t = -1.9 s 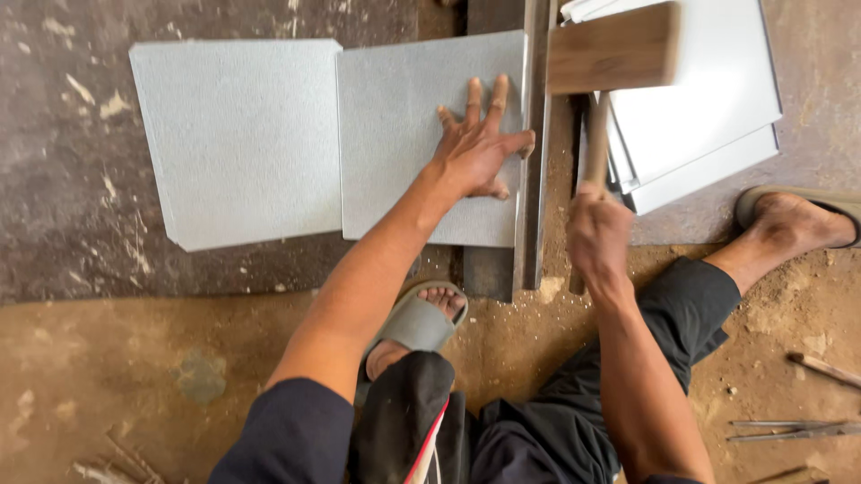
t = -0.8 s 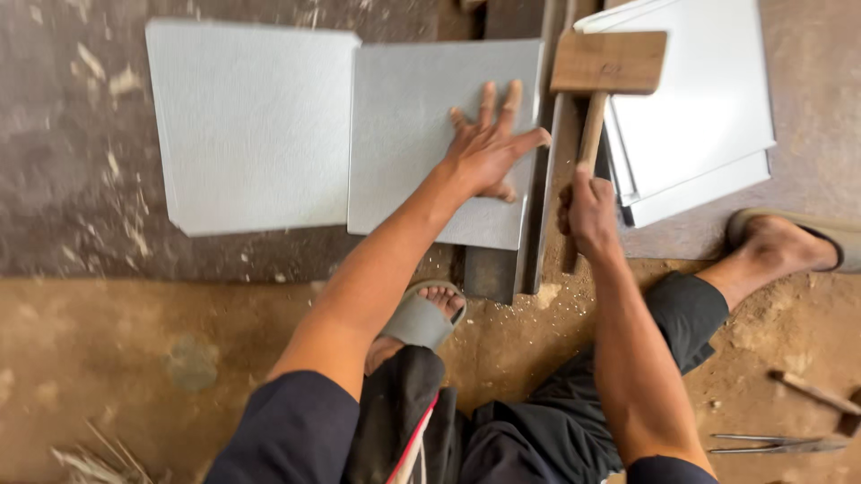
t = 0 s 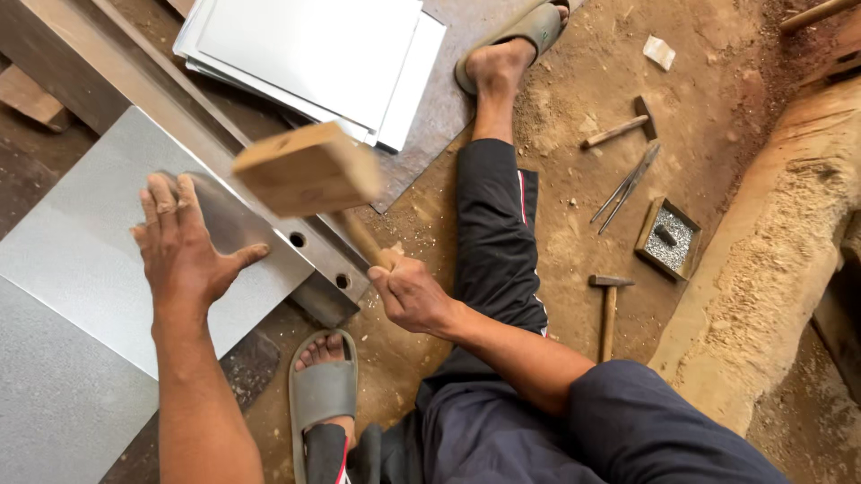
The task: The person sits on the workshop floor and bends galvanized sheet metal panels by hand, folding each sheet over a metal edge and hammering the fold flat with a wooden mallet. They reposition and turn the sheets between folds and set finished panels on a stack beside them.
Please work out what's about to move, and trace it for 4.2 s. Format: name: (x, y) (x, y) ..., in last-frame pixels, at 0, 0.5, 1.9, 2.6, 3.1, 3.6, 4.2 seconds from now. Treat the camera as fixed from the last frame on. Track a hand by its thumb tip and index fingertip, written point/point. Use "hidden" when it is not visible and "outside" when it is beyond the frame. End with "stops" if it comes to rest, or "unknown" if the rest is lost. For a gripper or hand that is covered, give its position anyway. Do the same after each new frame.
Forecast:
wooden mallet: (326, 195) (373, 216) (361, 86) (400, 178) (357, 157) (305, 122) (295, 98)
galvanized sheet with folded edges: (151, 239) (148, 240) (152, 253) (178, 261) (172, 256) (163, 251) (156, 253)
left hand: (270, 254)/(183, 175) (269, 251)/(183, 171) (297, 231)/(207, 157) (301, 227)/(208, 155) (300, 227)/(213, 148) (300, 231)/(215, 150) (298, 228)/(216, 156)
right hand: (371, 264)/(387, 279) (404, 277)/(414, 298) (375, 193)/(382, 220) (431, 240)/(436, 273) (407, 204)/(404, 234) (370, 163)/(372, 193) (366, 154)/(370, 183)

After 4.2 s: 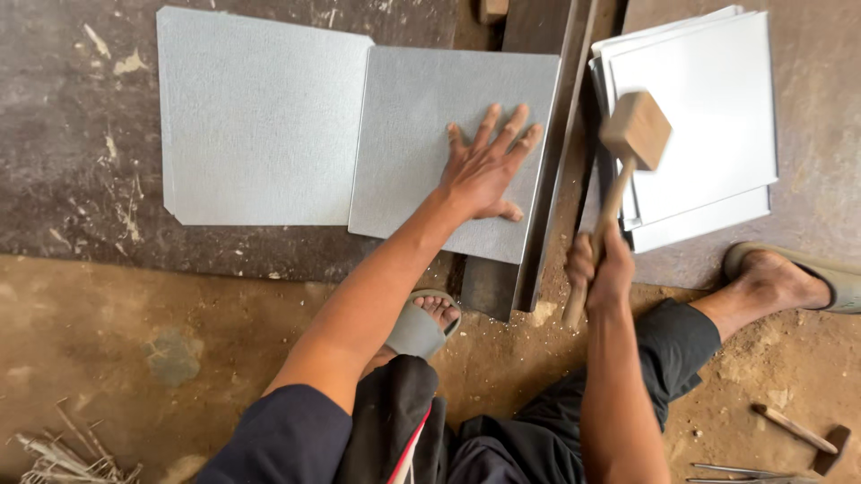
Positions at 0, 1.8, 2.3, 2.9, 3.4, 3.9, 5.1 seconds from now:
wooden mallet: (631, 153) (599, 303) stops
galvanized sheet with folded edges: (452, 151) (679, 149) stops
flat galvanized sheet with clipped corners: (261, 121) (276, 124) (288, 132) (412, 141) (425, 191) (348, 271) (451, 152)
left hand: (516, 222)/(534, 130) (241, 171)/(179, 145) (217, 184)/(210, 177) (282, 204)/(282, 187) (298, 233)/(292, 214) (273, 233)/(265, 233) (380, 183)/(347, 160)
right hand: (618, 232)/(595, 252) (623, 230)/(642, 210) (419, 230)/(431, 205) (455, 203)/(466, 195) (447, 231)/(454, 226) (436, 245)/(440, 235) (531, 212)/(538, 244)

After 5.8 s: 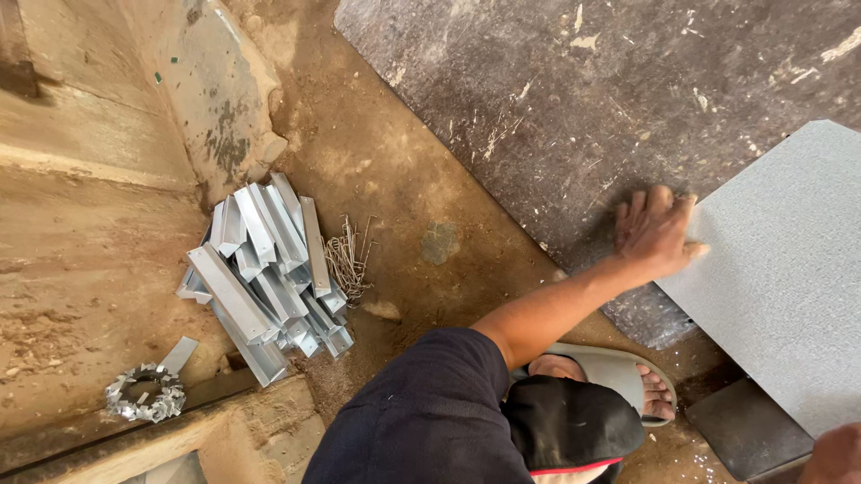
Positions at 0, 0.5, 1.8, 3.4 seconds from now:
flat galvanized sheet with clipped corners: (787, 269) (817, 255) (768, 261) hidden
left hand: (719, 252)/(704, 194) outside (840, 377)/outside unknown
right hand: (842, 399)/(827, 422) outside outside outside

